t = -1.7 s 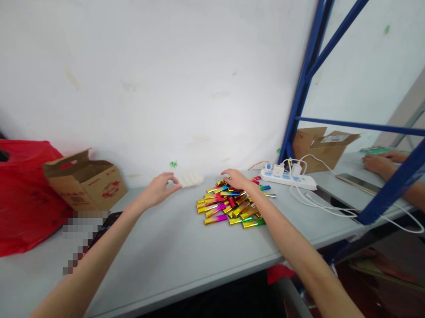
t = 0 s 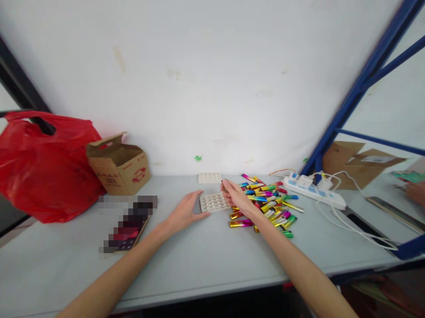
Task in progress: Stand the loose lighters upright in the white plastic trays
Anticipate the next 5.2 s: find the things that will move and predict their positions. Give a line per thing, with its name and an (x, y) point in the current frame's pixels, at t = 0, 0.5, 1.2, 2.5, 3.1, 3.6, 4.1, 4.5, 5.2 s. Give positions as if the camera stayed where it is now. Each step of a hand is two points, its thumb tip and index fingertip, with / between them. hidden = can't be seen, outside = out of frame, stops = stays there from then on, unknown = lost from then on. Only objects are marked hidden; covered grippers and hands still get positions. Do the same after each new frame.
white plastic tray: (215, 202) (216, 206) (217, 209) (213, 212) (214, 205) (214, 205) (218, 206) (215, 207) (213, 210)
green and gold lighter: (225, 187) (233, 193) (231, 197) (206, 201) (204, 198) stops
purple and gold lighter: hidden hidden hidden hidden (241, 184) (244, 176) (232, 180) (225, 192) (210, 201)
left hand: (208, 213)/(204, 193) (208, 218)/(203, 201) (208, 222)/(204, 202) (206, 221)/(205, 202) (205, 217)/(202, 201) (206, 217)/(202, 201) (209, 218)/(206, 201) stops
right hand: (221, 181)/(222, 191) (225, 185)/(231, 196) (222, 185)/(227, 194) (203, 200)/(206, 196) (240, 186)/(236, 184) (245, 177)/(244, 176) (223, 178)/(223, 180) (215, 186)/(224, 199) (205, 201)/(211, 203)

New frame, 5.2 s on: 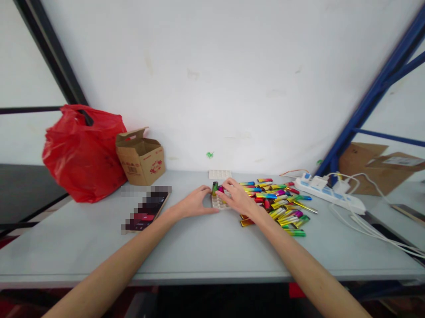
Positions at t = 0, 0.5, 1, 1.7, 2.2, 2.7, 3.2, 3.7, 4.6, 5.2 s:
blue and gold lighter: hidden hidden hidden hidden hidden hidden (248, 180) (249, 170) (231, 189) (224, 192)
right hand: (216, 191)/(222, 194) (216, 192)/(220, 193) (246, 174)/(244, 176) (262, 180)/(263, 181) (260, 180)/(261, 181) (257, 179)/(257, 177) (247, 184)/(243, 179) (246, 170)/(244, 168) (223, 185)/(229, 197) (218, 188)/(224, 196)

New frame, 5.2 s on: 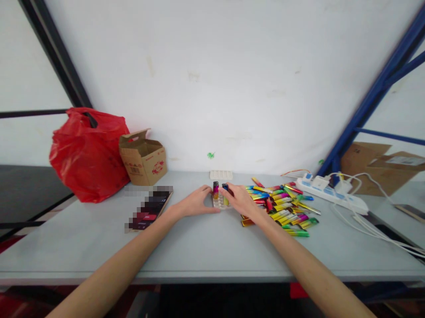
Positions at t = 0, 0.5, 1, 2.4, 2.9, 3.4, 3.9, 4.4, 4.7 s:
blue and gold lighter: (225, 193) (218, 194) (217, 193) (217, 193) (217, 193) (217, 193) (217, 193) hidden hidden
pink and gold lighter: hidden hidden (249, 186) (234, 184) (229, 195) (227, 191) (220, 197) (217, 198) (217, 196)
right hand: (219, 188)/(225, 196) (215, 198)/(218, 196) (246, 185)/(246, 189) (230, 180)/(227, 187) (226, 184)/(231, 200) (226, 184)/(222, 192) (219, 193)/(223, 197) (218, 194)/(226, 200) (256, 182)/(256, 182)

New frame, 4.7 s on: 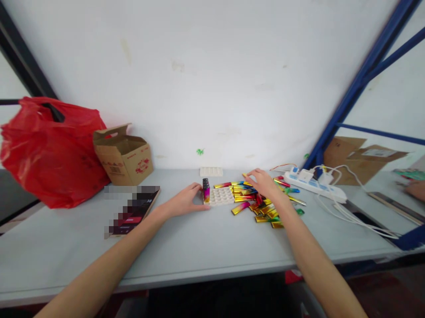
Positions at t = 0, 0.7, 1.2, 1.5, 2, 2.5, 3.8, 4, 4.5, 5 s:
white plastic tray: (219, 196) (219, 196) (217, 197) (217, 198) (215, 199) (215, 200) (219, 197) (217, 206) stops
silver and gold lighter: (250, 178) (237, 175) (230, 181) (226, 187) (220, 186) (212, 193) (203, 199) stops
red and gold lighter: (247, 178) (247, 178) (247, 178) (247, 178) (247, 178) (247, 178) (247, 177) (247, 176) (238, 168) (226, 181)
right hand: (246, 178)/(245, 178) (234, 176)/(236, 174) (226, 175)/(227, 185) (219, 182)/(229, 194) (215, 185)/(221, 193) (212, 189)/(218, 196) (248, 179)/(250, 178) (249, 177)/(248, 176) (240, 165)/(239, 160) (222, 174)/(220, 175)

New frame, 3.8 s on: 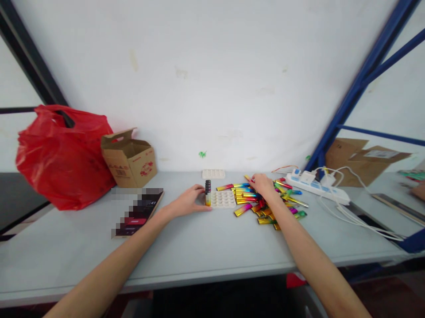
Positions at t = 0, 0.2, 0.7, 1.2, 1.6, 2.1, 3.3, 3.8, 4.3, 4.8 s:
white plastic tray: (222, 199) (220, 208) (221, 207) (222, 206) (222, 206) (222, 207) (222, 205) (222, 206) (222, 203) (222, 201)
red and gold lighter: (250, 179) (249, 178) (241, 170) (229, 183) (232, 189) (225, 186) (218, 188) stops
red and gold lighter: (224, 187) (224, 187) (224, 187) (224, 187) (224, 187) hidden (228, 187) (235, 175) (231, 181) (233, 184)
right hand: (250, 181)/(253, 180) (251, 179)/(251, 178) (242, 167)/(241, 162) (225, 177)/(223, 177) (228, 177)/(233, 192) (222, 181)/(220, 184) (228, 190)/(226, 188) (235, 173)/(236, 167) (229, 176)/(229, 177) (225, 177)/(231, 190)

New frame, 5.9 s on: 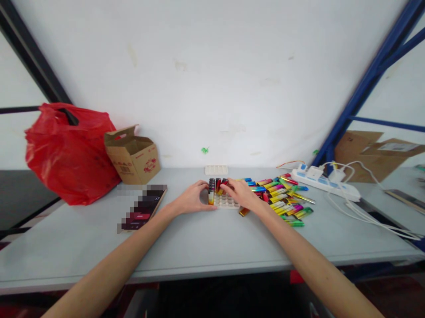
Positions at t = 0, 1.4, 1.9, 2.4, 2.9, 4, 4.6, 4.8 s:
blue and gold lighter: hidden (244, 176) (241, 177) (235, 182) (230, 181) (218, 190) stops
blue and gold lighter: hidden (240, 182) hidden hidden hidden (240, 180) (239, 172) (239, 172)
right hand: (221, 185)/(224, 190) (245, 178)/(243, 177) (236, 170)/(236, 178) (226, 178)/(236, 189) (224, 180)/(227, 186) (240, 178)/(238, 175) (240, 176)/(239, 173) (239, 169)/(239, 170)

